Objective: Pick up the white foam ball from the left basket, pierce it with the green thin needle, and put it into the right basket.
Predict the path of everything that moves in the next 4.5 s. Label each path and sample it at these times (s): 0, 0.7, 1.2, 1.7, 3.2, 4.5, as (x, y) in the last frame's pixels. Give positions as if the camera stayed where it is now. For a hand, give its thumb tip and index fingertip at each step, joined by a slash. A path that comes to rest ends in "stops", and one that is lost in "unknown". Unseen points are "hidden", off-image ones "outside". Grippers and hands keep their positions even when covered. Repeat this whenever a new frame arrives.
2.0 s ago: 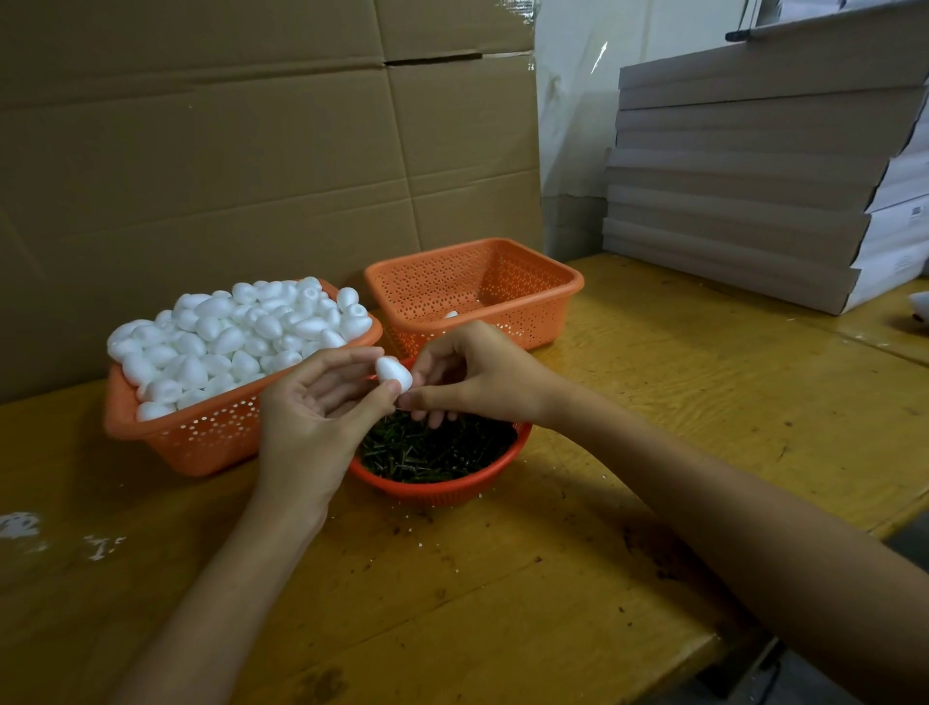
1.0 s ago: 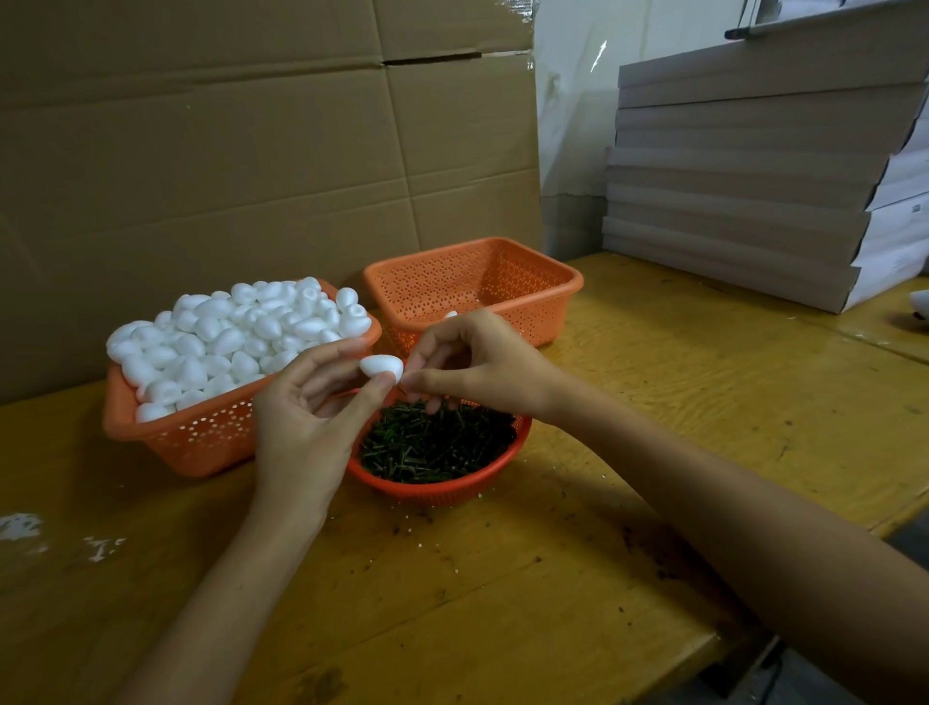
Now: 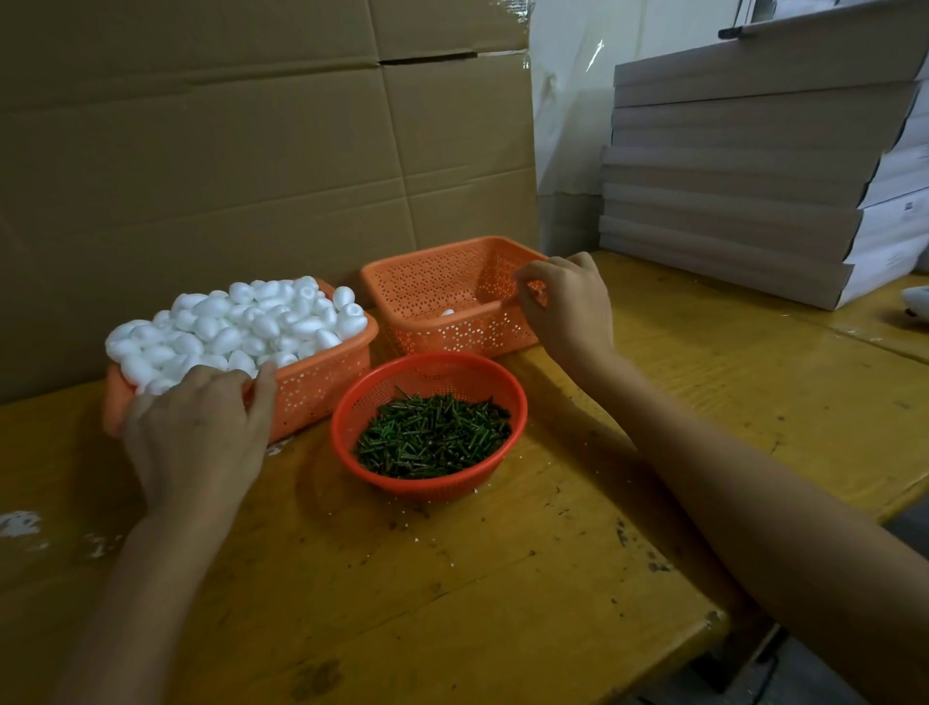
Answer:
white foam ball: hidden hidden (437, 403) (428, 403) (387, 371) (383, 366)
left hand: (266, 366)/(244, 417) (279, 351)/(280, 341) (436, 421)/(442, 386) (428, 415)/(439, 386) (393, 376)/(397, 345) (390, 370)/(385, 348)
right hand: (526, 283)/(522, 278) (517, 282)/(514, 270) (439, 368)/(430, 368) (441, 434)/(437, 421) (422, 383)/(419, 375) (424, 364)/(428, 348)

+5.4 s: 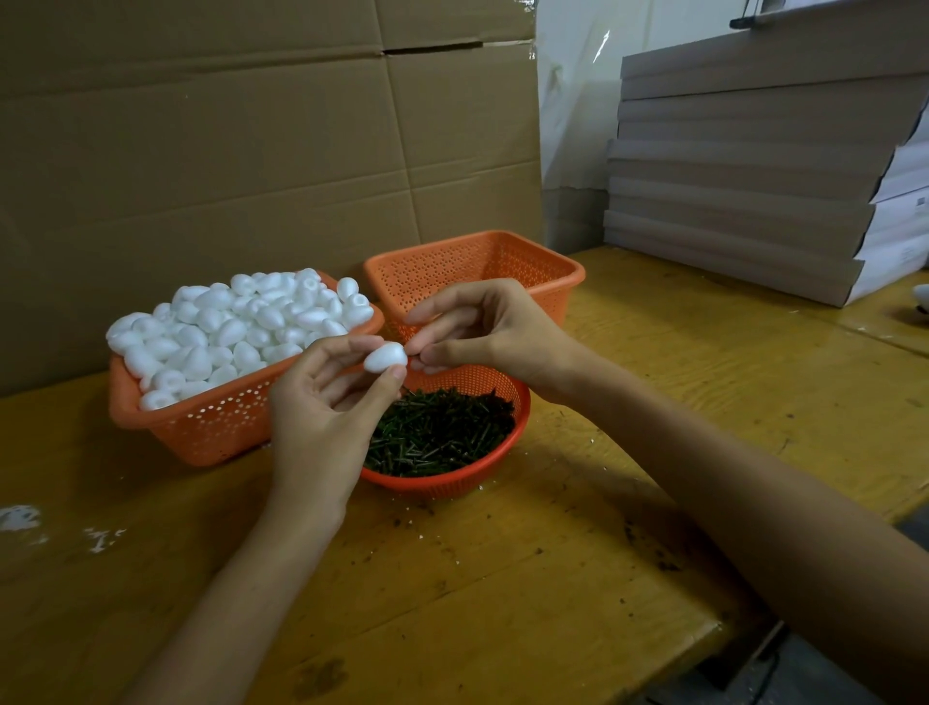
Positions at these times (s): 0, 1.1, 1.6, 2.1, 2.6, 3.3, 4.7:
left hand: (402, 369)/(381, 343) (398, 368)/(378, 345) (408, 374)/(386, 351) (409, 374)/(386, 351) (406, 374)/(384, 351) (401, 365)/(390, 338) (382, 360)/(373, 334)

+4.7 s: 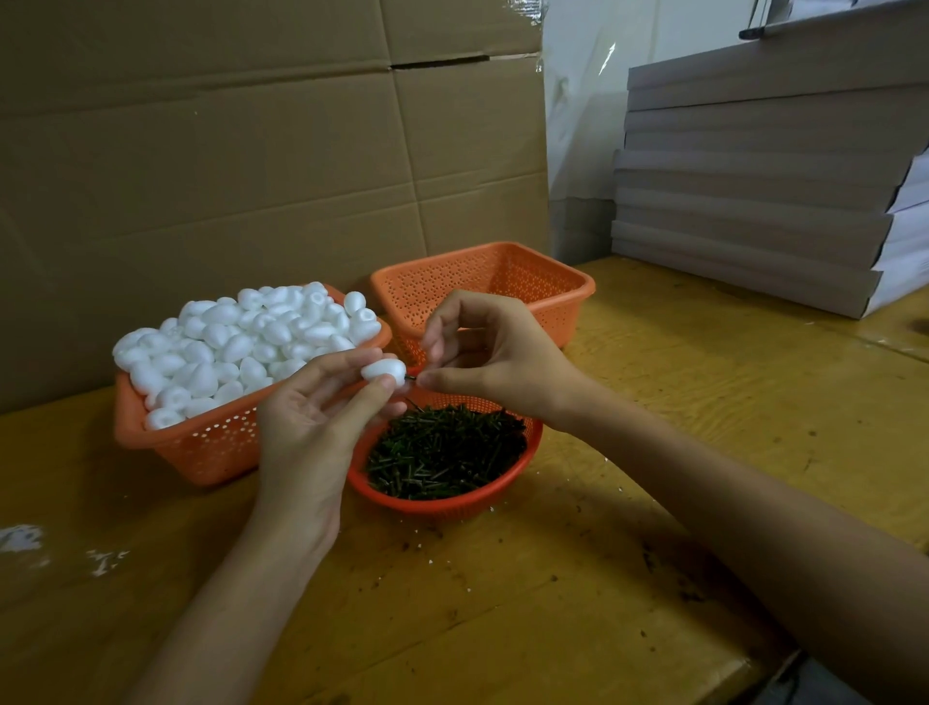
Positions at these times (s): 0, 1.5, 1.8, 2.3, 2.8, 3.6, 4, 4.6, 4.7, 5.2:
right hand: (429, 378)/(435, 345) (425, 389)/(427, 356) (423, 390)/(427, 358) (425, 390)/(428, 359) (423, 387)/(427, 353) (424, 382)/(428, 343) (423, 377)/(431, 339) (417, 394)/(426, 356) (417, 401)/(424, 360) (420, 375)/(431, 337)

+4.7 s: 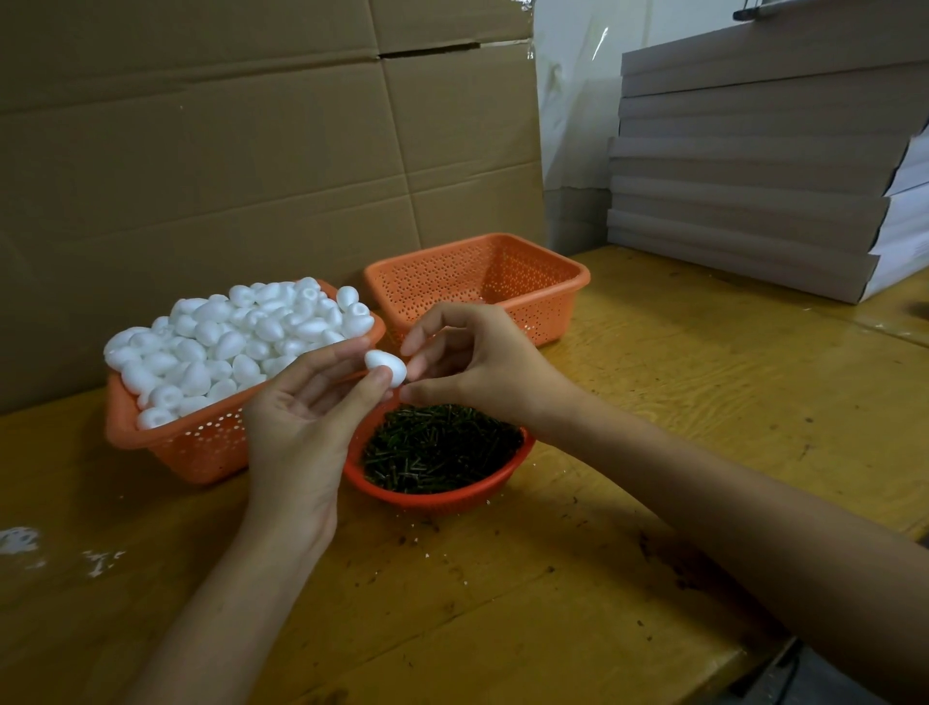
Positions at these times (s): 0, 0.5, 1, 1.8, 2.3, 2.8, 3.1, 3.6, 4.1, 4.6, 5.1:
white foam ball: (386, 366) (381, 363) (388, 365) (510, 261) (506, 288) hidden hidden hidden hidden hidden hidden
thin green needle: (403, 362) (403, 359) (412, 371) (529, 270) (519, 284) hidden hidden hidden hidden hidden hidden
left hand: (385, 374)/(367, 338) (375, 369)/(367, 353) (381, 367)/(366, 353) (261, 371)/(250, 354) (292, 389)/(262, 385) (290, 381)/(270, 381) (289, 383)/(267, 389) (277, 382)/(273, 357) (324, 401)/(296, 367) (288, 396)/(274, 389) (290, 387)/(283, 394)
right hand: (410, 395)/(417, 354) (413, 369)/(423, 330) (410, 378)/(415, 338) (528, 276)/(536, 264) (522, 285)/(524, 279) (525, 263)/(523, 253) (516, 266)/(512, 259) stops

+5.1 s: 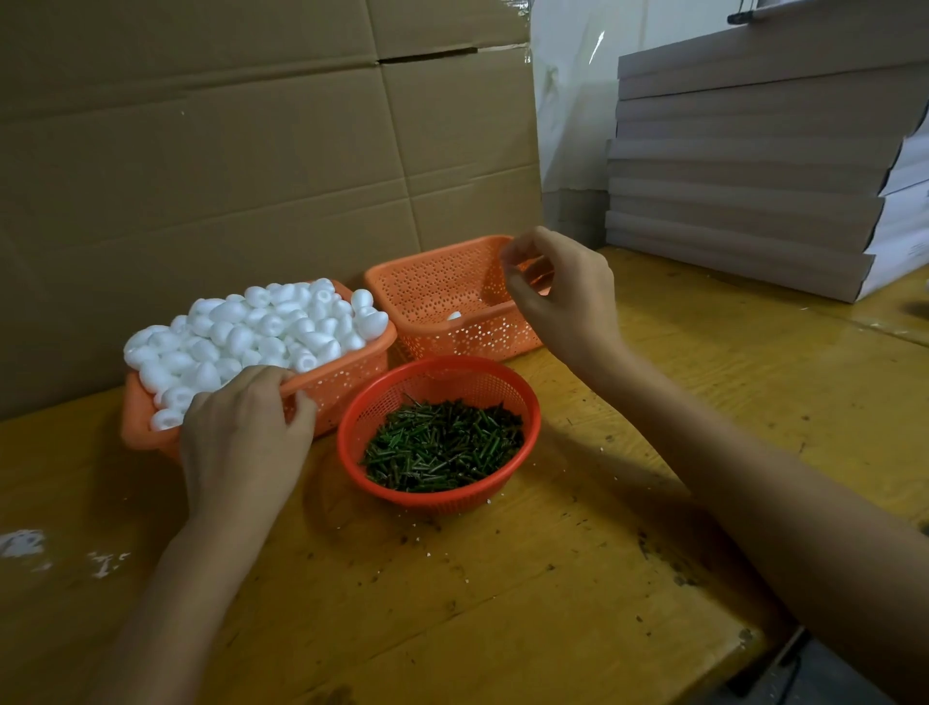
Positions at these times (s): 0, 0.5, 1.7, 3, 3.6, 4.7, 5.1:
left hand: (292, 389)/(285, 396) (308, 392)/(291, 368) (378, 394)/(375, 379) (395, 409)/(377, 395) (360, 392)/(375, 368) (398, 402)/(374, 356) (402, 408)/(398, 386)
right hand: (513, 270)/(506, 261) (515, 271)/(508, 260) (443, 427)/(435, 417) (426, 420)/(461, 435) (425, 415)/(451, 422) (428, 426)/(465, 403) (436, 431)/(436, 418)

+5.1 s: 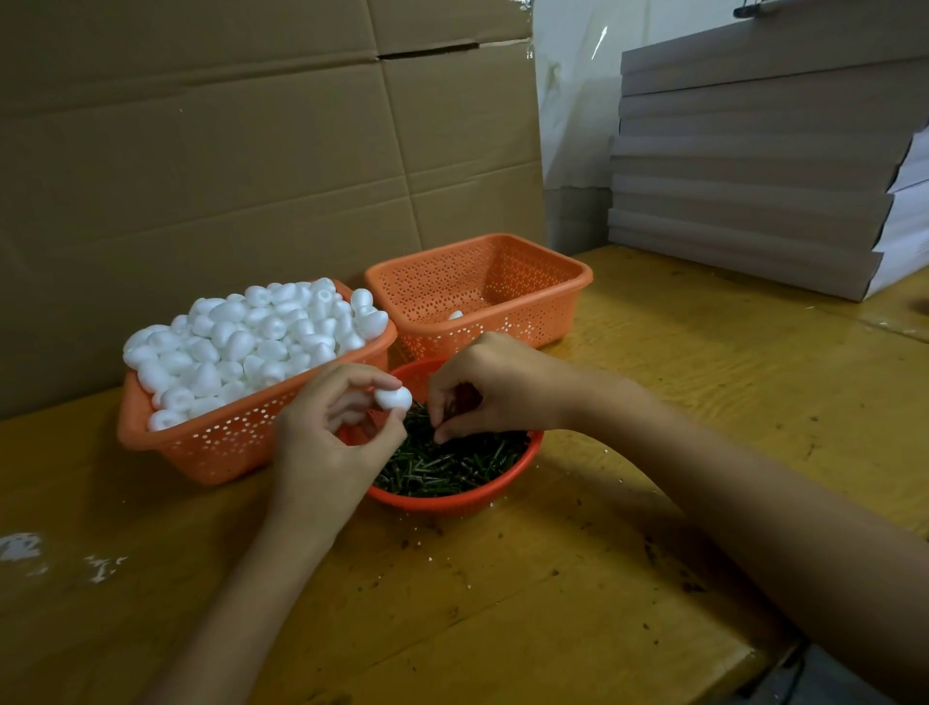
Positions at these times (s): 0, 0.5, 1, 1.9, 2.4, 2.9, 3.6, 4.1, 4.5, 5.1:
left hand: (403, 410)/(399, 388) (408, 407)/(401, 377) (410, 411)/(403, 379) (402, 407)/(391, 370) (401, 408)/(407, 381) (402, 408)/(407, 378) (412, 409)/(401, 383) (406, 408)/(404, 383) (408, 407)/(409, 378) (407, 408)/(405, 374)
right hand: (438, 433)/(438, 419) (446, 422)/(422, 420) (429, 410)/(424, 410) (427, 411)/(429, 398) (427, 414)/(427, 398) stops

